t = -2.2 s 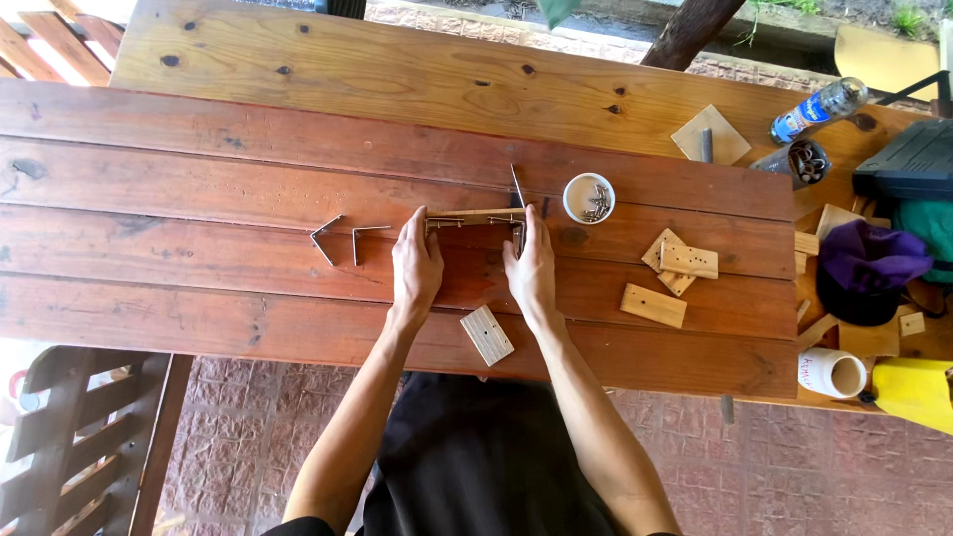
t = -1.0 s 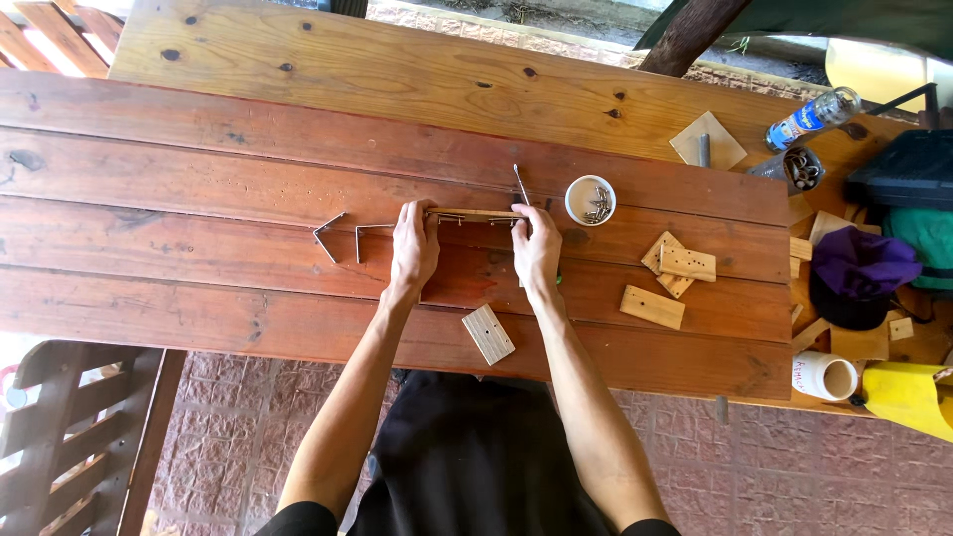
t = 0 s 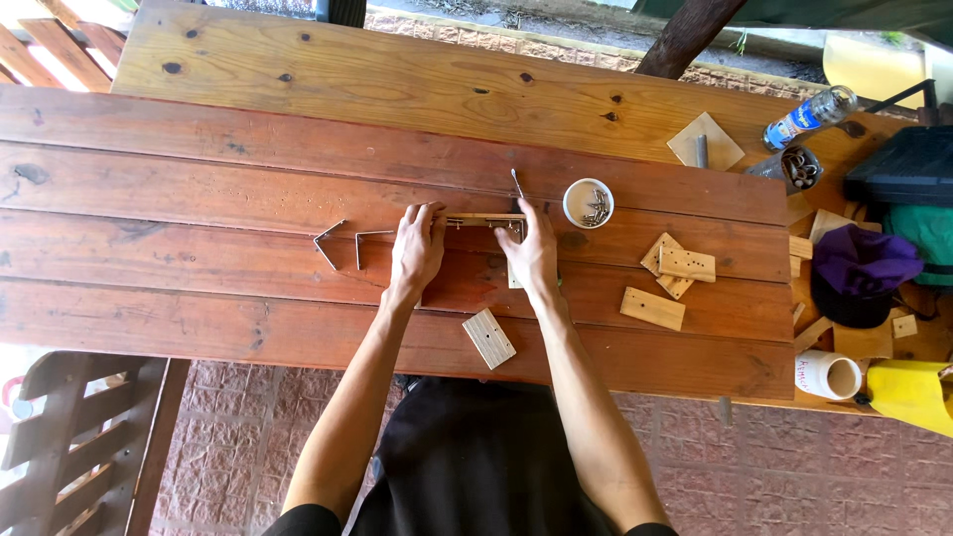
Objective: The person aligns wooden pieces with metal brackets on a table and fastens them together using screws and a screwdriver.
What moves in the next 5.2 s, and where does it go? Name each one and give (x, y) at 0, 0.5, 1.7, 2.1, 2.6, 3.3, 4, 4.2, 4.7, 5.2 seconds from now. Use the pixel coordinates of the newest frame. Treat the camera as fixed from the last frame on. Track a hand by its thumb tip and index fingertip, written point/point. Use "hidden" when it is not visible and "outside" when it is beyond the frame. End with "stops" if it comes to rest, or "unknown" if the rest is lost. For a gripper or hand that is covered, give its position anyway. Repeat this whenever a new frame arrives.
screwdriver with black and green handle: (520, 191) (520, 191) (520, 191) (544, 224) stops
left hand: (442, 218)/(444, 205) (428, 242)/(436, 208) (437, 273)/(409, 225) (425, 308)/(406, 271) (424, 309)/(410, 272) (425, 248)/(405, 224) (435, 241)/(418, 213) (416, 227)/(414, 201) (430, 233)/(432, 198) (431, 231)/(433, 202)
right hand: (502, 230)/(519, 198) (525, 238)/(522, 206) (533, 253)/(540, 231) (548, 271)/(560, 255) (564, 269)/(574, 250) (529, 233)/(548, 206) (516, 233)/(529, 201) (518, 235)/(533, 203) (520, 227)/(525, 197) (521, 221)/(524, 196)

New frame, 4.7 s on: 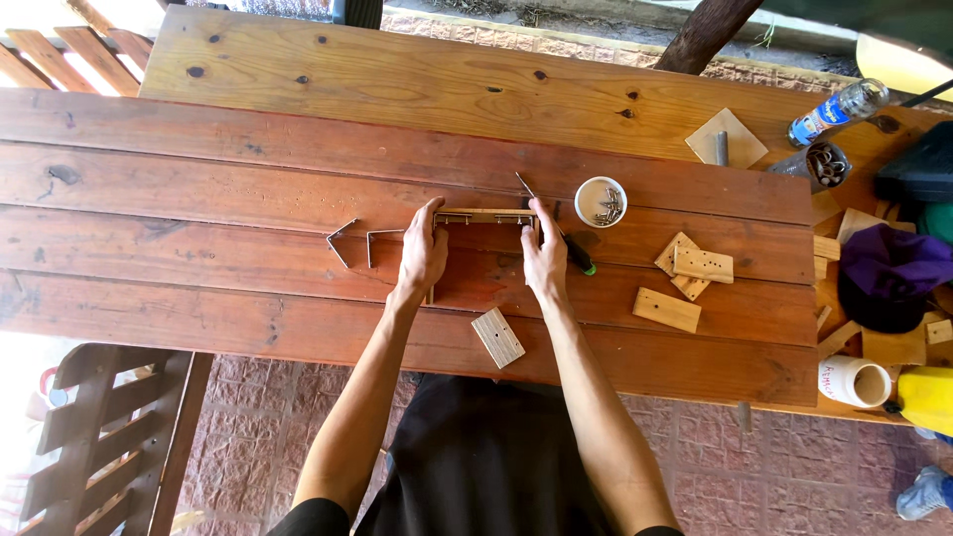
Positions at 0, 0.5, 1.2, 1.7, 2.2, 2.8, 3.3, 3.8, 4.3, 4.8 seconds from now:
screwdriver with black and green handle: (561, 231) (561, 231) (559, 233) (504, 286) (504, 291) (507, 290) (505, 290) (492, 288) stops
left hand: (439, 232)/(442, 198) (440, 230)/(442, 202) (452, 224)/(449, 211) (459, 226)/(463, 216) stops
right hand: (530, 227)/(535, 196) (530, 221)/(533, 196) (565, 258)/(571, 234) (508, 316)/(509, 292) (503, 314)/(503, 285) (503, 312)/(503, 284) (502, 312)/(503, 286) (497, 308)/(489, 294) (499, 304)/(473, 301) (481, 314)/(482, 286)

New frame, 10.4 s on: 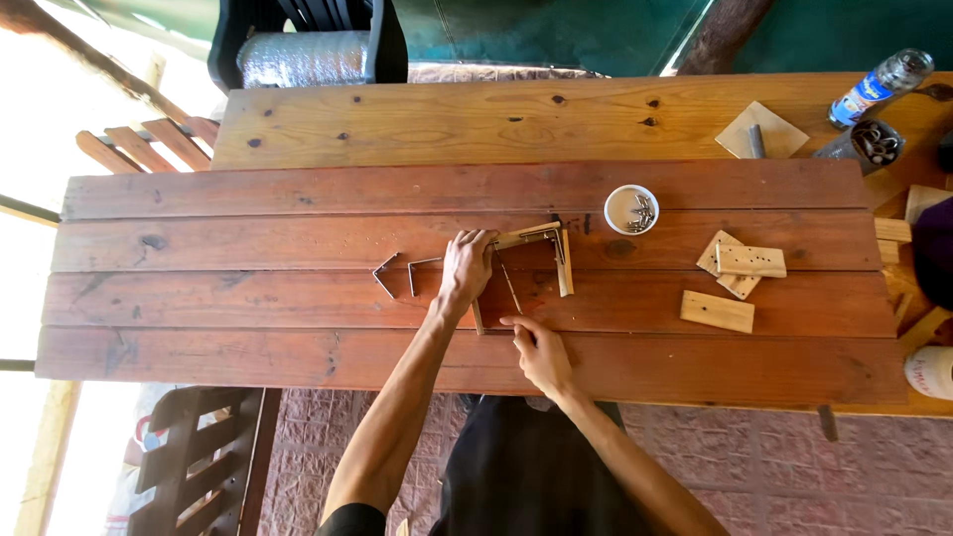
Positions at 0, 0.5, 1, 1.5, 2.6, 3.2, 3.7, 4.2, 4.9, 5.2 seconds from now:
screwdriver with black and green handle: (518, 308) (521, 310) (519, 302) (518, 303) (547, 315) (510, 307) (508, 305) (498, 310) stops
right hand: (518, 332)/(504, 322) (518, 329)/(534, 296) (521, 320)/(514, 293) (523, 318)/(515, 291) (550, 336)/(552, 314) (516, 327)/(510, 300) (513, 328)/(509, 300) (497, 333)/(498, 307) (515, 325)/(502, 325) (499, 327)/(494, 325)

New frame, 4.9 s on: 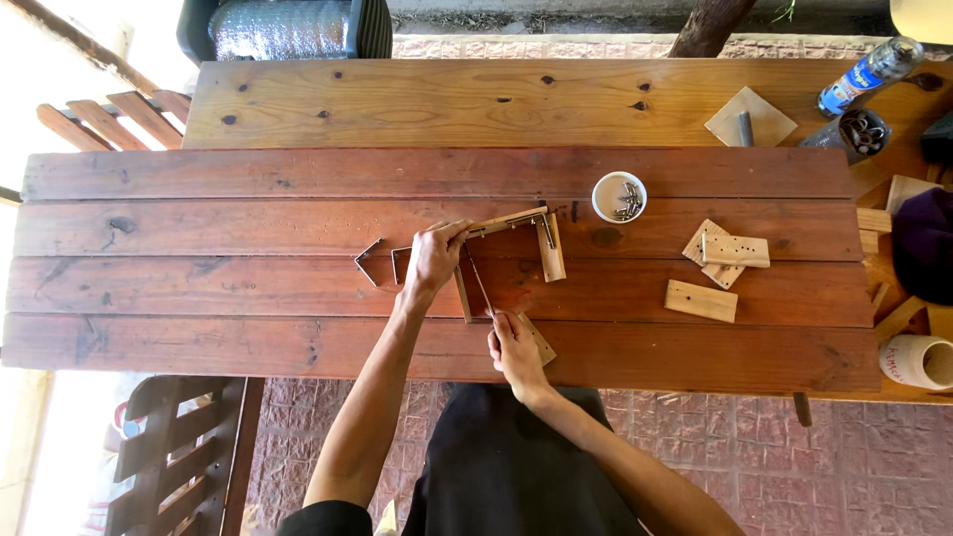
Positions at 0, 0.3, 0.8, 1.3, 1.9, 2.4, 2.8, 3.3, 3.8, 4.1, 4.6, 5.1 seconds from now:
screwdriver with black and green handle: (488, 305) (482, 304) (482, 308) (501, 300) (491, 299) (495, 293) (489, 293) (494, 295) (497, 293) (603, 241) (574, 240) (562, 281)
left hand: (467, 233)/(473, 222) (466, 231)/(473, 220) (467, 231)/(472, 221) (471, 228)/(473, 216) (470, 225)/(475, 221) (469, 225)/(475, 218) (468, 226)/(473, 217) (468, 224)/(475, 215) (468, 225)/(474, 217) (467, 220)/(473, 210) (507, 219)/(518, 203) (508, 226)/(516, 207)
right hand: (498, 315)/(484, 315) (482, 318)/(477, 315) (485, 317)/(476, 325) (505, 320)/(507, 297) (499, 312)/(490, 300) (500, 316)/(498, 288) (497, 314)/(493, 293) (491, 312)/(496, 301) (503, 315)/(496, 294) (570, 264)/(591, 257) (559, 260)/(573, 257) (558, 309)/(566, 294)

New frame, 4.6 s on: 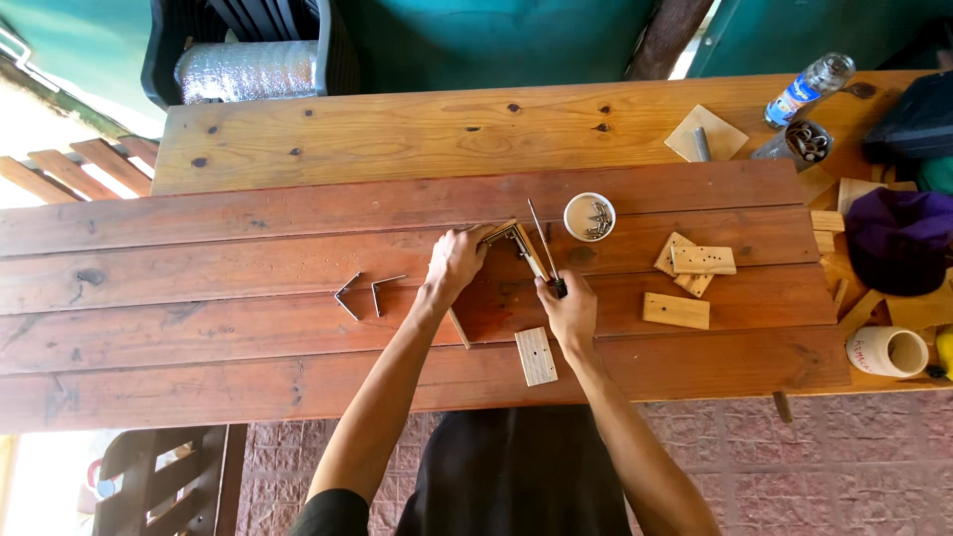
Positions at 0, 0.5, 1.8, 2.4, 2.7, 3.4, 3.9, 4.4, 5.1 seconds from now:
screwdriver with black and green handle: (549, 261) (541, 302) (513, 308) stops
right hand: (536, 281)/(550, 277) (539, 330)/(546, 314) (519, 327)/(515, 308) (517, 324)/(514, 296) (523, 320)/(514, 298) (522, 318)/(514, 315) stops

